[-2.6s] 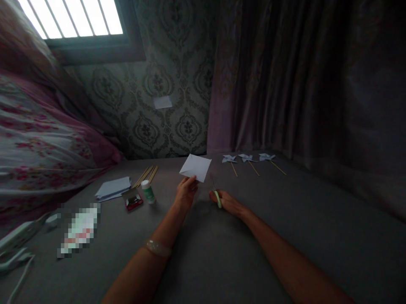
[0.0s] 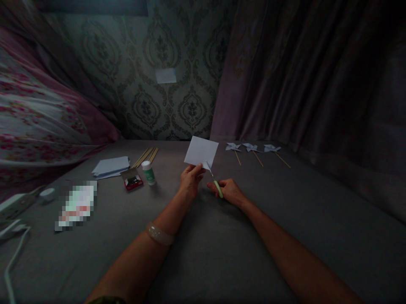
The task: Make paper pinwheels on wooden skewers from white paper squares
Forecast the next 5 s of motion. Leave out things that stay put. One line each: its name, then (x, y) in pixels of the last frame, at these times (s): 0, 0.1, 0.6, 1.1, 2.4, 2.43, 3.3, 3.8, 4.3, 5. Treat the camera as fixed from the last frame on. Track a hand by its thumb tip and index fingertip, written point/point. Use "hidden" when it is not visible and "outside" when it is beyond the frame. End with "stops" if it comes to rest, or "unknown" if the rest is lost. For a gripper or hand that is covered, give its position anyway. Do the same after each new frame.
green-handled scissors: (214, 180) (215, 180) (217, 179) (217, 178) (216, 178) (216, 178) (217, 178) (216, 184) (246, 186) (272, 191)
right hand: (206, 185)/(215, 195) (206, 185)/(215, 195) (208, 183)/(215, 192) (208, 182)/(216, 193) (207, 183)/(216, 193) (208, 183)/(216, 193) (208, 183)/(216, 193) (210, 190)/(220, 197) (242, 198)/(254, 198) (271, 197)/(280, 198)

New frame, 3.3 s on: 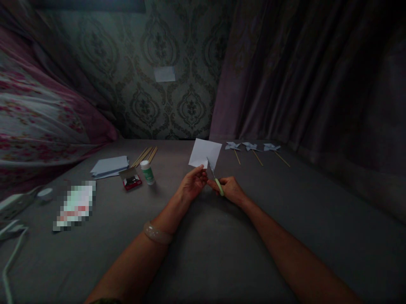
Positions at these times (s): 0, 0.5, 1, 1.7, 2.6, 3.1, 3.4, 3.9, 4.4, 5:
white paper square: (205, 154) (196, 154) (195, 156) (199, 153) (208, 157) (206, 159) (202, 158) (203, 162) (204, 161) (209, 164)
green-handled scissors: (216, 177) (216, 183) (246, 185) (272, 189) (245, 173) (212, 179) (209, 180) (227, 174) (265, 186) (270, 189)
left hand: (205, 165)/(201, 169) (201, 164)/(196, 167) (201, 165)/(194, 168) (204, 166)/(199, 168) (211, 169)/(205, 172) (210, 169)/(203, 172) (208, 169)/(202, 171) (208, 169)/(201, 172) (210, 169)/(203, 173) (213, 173)/(207, 175)
right hand: (207, 182)/(216, 193) (209, 189)/(219, 197) (241, 197)/(253, 198) (270, 196)/(280, 197) (241, 183)/(246, 184) (214, 181)/(217, 179) (214, 181)/(215, 177) (228, 179)/(229, 177) (267, 189)/(271, 189) (231, 168)/(230, 173)

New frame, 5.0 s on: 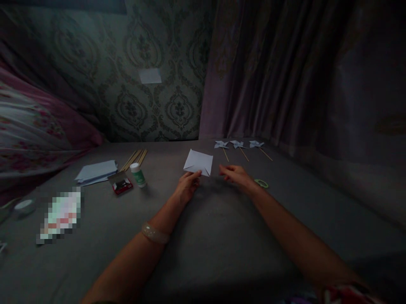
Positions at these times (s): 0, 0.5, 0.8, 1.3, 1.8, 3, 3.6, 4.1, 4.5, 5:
white paper square: (199, 163) (205, 176) (206, 183) stops
green and white glue bottle: (138, 175) (138, 175) (138, 175) (138, 175) (138, 175) (149, 170) (190, 176) (198, 174) (205, 171) (222, 165)
left hand: (203, 171)/(197, 174) (200, 176)/(197, 179) (196, 183)/(196, 184) (195, 183)/(193, 179) (180, 174)/(180, 176) (156, 171)/(151, 171) (196, 179)/(194, 176) (205, 179)/(202, 176) (209, 175)/(206, 172) (193, 184)/(196, 182)
right hand: (219, 166)/(219, 171) (212, 177)/(212, 175) (213, 181)/(212, 178) (213, 181)/(212, 176) (212, 183)/(211, 180) (209, 184)/(211, 181) (211, 177)/(205, 175) (200, 185)/(200, 175) (203, 179)/(205, 172) (223, 166)/(223, 165)

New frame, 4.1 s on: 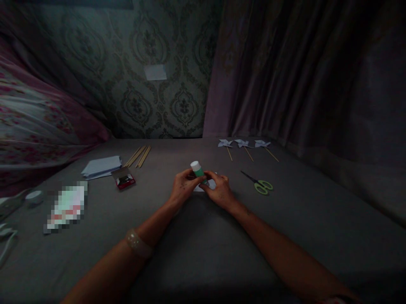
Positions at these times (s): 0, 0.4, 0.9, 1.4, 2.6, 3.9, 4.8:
green and white glue bottle: (199, 172) (207, 170) (224, 164) (225, 167) (208, 172) stops
left hand: (206, 178)/(203, 174) (210, 174)/(208, 171) (194, 182)/(198, 180) (186, 180)/(190, 178) (201, 189)/(206, 190) stops
right hand: (201, 183)/(202, 174) (204, 178)/(207, 170) (226, 165)/(226, 164) (226, 163)/(228, 168) (201, 174)/(207, 175) stops

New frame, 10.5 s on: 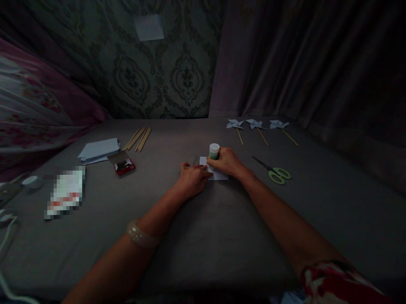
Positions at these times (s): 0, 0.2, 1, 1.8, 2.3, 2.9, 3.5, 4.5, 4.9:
green and white glue bottle: (214, 155) (212, 155) (214, 153) (215, 155) (216, 154) (217, 136) (197, 151) (185, 157) (149, 152)
left hand: (207, 178)/(213, 177) (207, 177)/(213, 177) (206, 177)/(213, 177) (206, 178)/(213, 177) (207, 178)/(213, 176) (206, 153)/(208, 155) (194, 148)/(197, 153) (189, 156)/(184, 152) (155, 153)/(150, 147)
right hand: (208, 159)/(211, 161) (207, 158)/(210, 161) (208, 157)/(211, 158) (209, 159)/(213, 161) (210, 159)/(213, 161) (210, 140)/(208, 131) (200, 161)/(188, 147) (220, 165)/(217, 166) (220, 165)/(217, 166)

